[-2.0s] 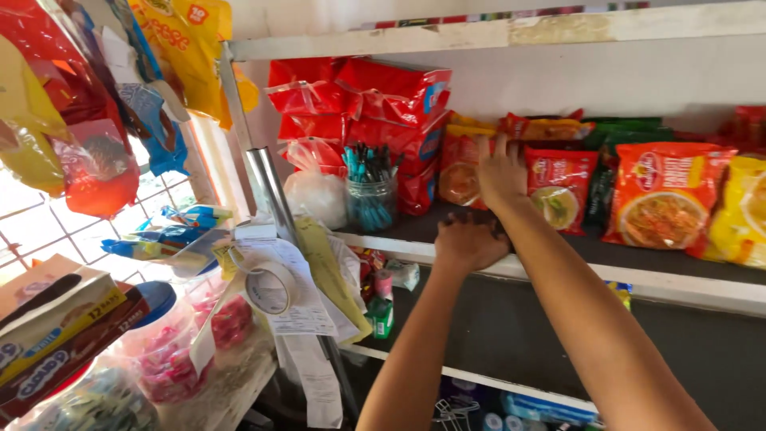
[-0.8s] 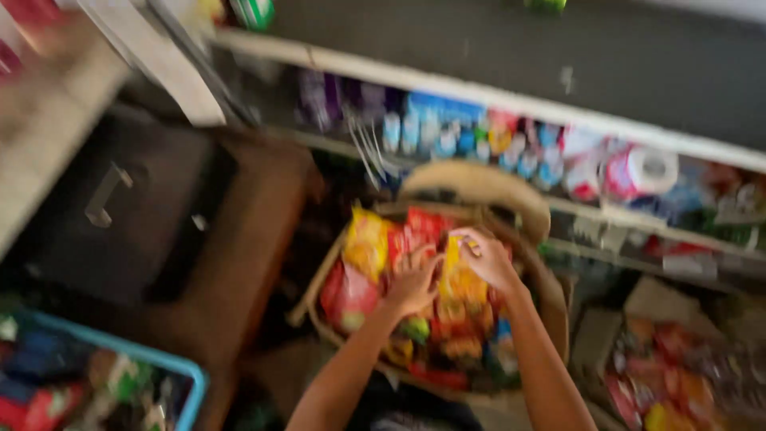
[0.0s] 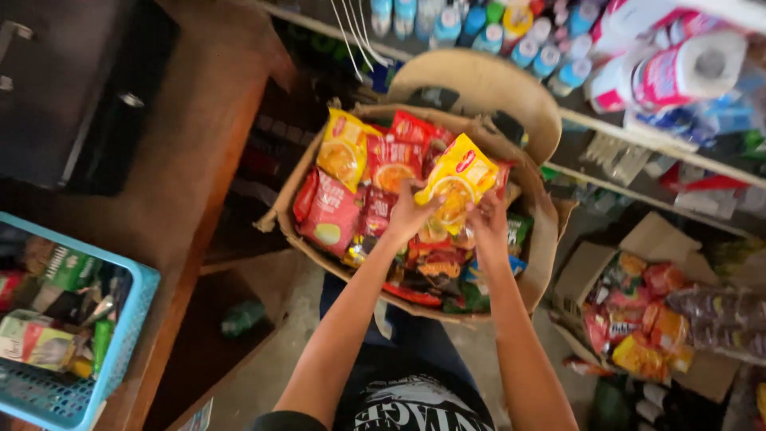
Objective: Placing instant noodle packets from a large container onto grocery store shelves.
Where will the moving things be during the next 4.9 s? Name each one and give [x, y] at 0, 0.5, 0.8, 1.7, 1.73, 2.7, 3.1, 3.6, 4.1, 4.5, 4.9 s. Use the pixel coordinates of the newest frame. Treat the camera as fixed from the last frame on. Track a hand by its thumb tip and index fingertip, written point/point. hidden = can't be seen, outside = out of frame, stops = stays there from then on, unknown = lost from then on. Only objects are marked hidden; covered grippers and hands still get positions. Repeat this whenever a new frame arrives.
yellow noodle packet: [457, 182] outside hidden outside outside hidden hidden hidden hidden hidden hidden
dark red beef noodle packet: hidden [425, 210] [425, 210] [425, 210] [425, 210] [425, 210] [425, 210] [440, 166] [472, 170] outside hidden
left hand: [442, 198]/[422, 185] outside outside outside outside [403, 16]/outside [431, 212]/[433, 183] [447, 197]/[413, 161] [462, 174]/[444, 149] outside outside
right hand: [468, 205]/[482, 189] [470, 15]/outside unknown

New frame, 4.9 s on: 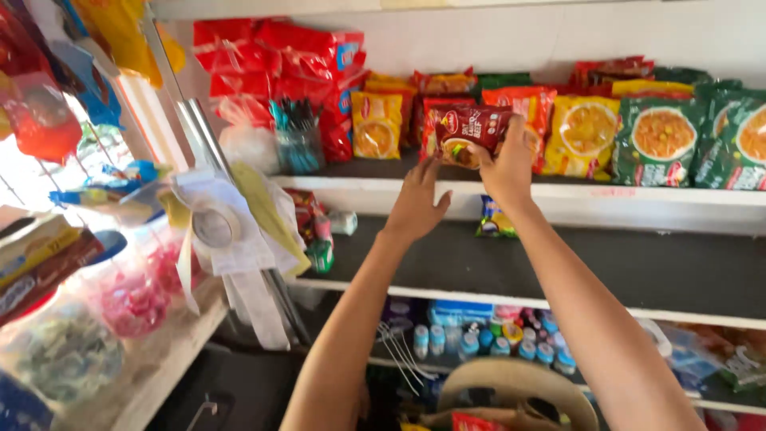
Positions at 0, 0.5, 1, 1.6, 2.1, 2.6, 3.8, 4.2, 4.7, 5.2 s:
dark red beef noodle packet: [469, 135] [445, 146] [449, 128] [449, 128] [449, 128] [449, 128] [449, 128] [449, 128] hidden hidden
red pancit canton packet: [524, 408] [524, 408] [524, 408] [524, 408] [524, 408] [541, 403] [528, 216] [511, 131] [464, 143] [464, 124]
left hand: [450, 194]/[437, 158] [454, 222]/[443, 177] [450, 221]/[437, 165] outside outside/[494, 409] [540, 430]/[517, 422] [501, 234]/[489, 201] [465, 171]/[451, 141] [455, 185]/[423, 135] [454, 180]/[443, 136]
right hand: [471, 148]/[510, 117] [463, 158]/[471, 115] [462, 176]/[453, 159] outside/[525, 422] outside outside [526, 241]/[545, 209] [506, 150]/[538, 122] [468, 160]/[501, 127] [491, 172]/[487, 160]

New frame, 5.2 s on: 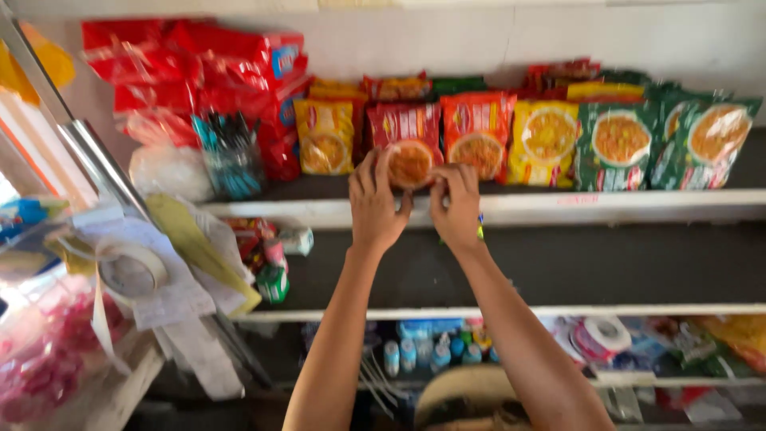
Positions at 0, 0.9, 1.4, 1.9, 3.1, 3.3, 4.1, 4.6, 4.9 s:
dark red beef noodle packet: hidden outside outside [468, 334] [325, 133] [327, 134] [352, 129] stops
left hand: [402, 195]/[386, 148] outside outside [458, 357]/[446, 337] [323, 171]/[292, 144] [331, 174]/[300, 147] [342, 160]/[320, 128] [329, 164]/[331, 134] [335, 163]/[334, 132]
right hand: [439, 184]/[434, 172] outside outside [479, 350]/[480, 333] [333, 149]/[360, 103] [334, 154]/[340, 118] [341, 169]/[341, 150] [343, 173]/[348, 144] [344, 178]/[343, 142]

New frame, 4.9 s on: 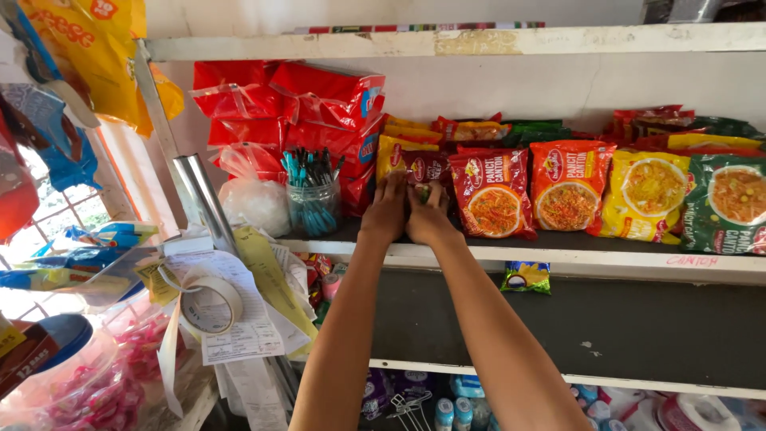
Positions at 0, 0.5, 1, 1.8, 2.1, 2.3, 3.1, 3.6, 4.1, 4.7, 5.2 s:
dark red beef noodle packet: [426, 171] [431, 173] hidden hidden hidden hidden hidden [435, 148] hidden hidden hidden
dark red beef noodle packet: hidden hidden hidden outside outside [525, 420] [453, 150] [390, 158] [387, 131] stops
left hand: [402, 205]/[404, 174] [399, 198]/[403, 177] [482, 395]/[482, 376] outside outside [516, 403]/[510, 391] [416, 182]/[382, 148] [412, 202]/[389, 169] [417, 195]/[399, 166] outside/[493, 430] outside
right hand: [411, 221]/[411, 183] [416, 205]/[418, 170] [503, 388]/[493, 370] outside outside outside/[519, 414] [446, 179]/[499, 140] [401, 177]/[423, 156] [412, 178]/[410, 147] [518, 414]/[511, 394] outside

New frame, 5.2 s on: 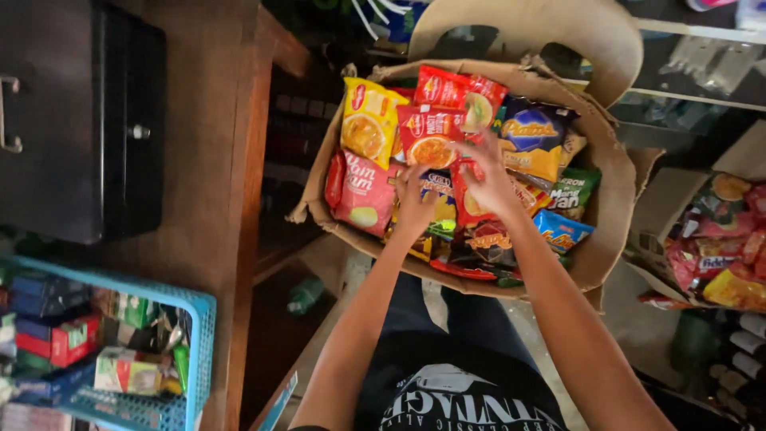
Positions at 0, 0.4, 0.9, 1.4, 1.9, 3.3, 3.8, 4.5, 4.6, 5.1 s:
red-orange pancit canton packet: [430, 138] [440, 136] [485, 36] hidden hidden hidden hidden hidden hidden hidden
red chicken noodle packet: [472, 195] [472, 195] [472, 195] [472, 195] [472, 195] [472, 195] [492, 149] [511, 119] [521, 51] hidden
left hand: [436, 190]/[427, 163] [430, 180]/[413, 160] [488, 88]/[469, 44] outside unknown
right hand: [463, 169]/[449, 144] [470, 131]/[461, 122] [598, 49]/outside unknown

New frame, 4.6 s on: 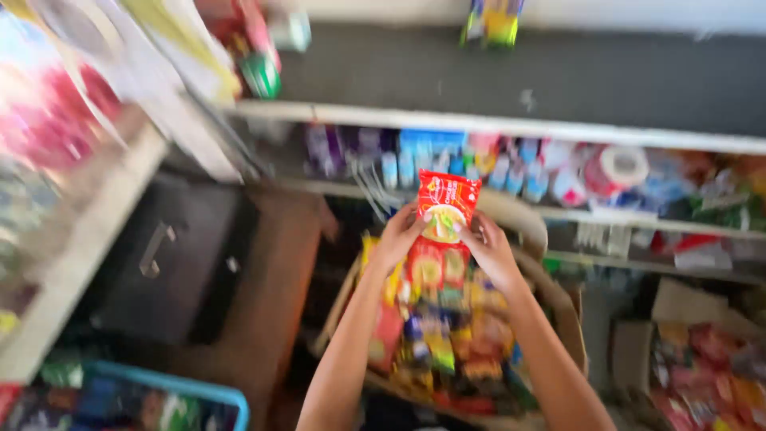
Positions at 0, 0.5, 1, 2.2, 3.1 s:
red chicken noodle packet: [445, 207] outside outside hidden hidden
red chicken noodle packet: [425, 266] [425, 266] [425, 266] [425, 266] [444, 204]
left hand: [428, 216]/[428, 203] [345, 12]/outside [337, 24]/outside [420, 287]/[406, 261] [438, 224]/[431, 197]
right hand: [458, 227]/[461, 213] outside outside [452, 293]/[446, 281] [454, 218]/[458, 197]

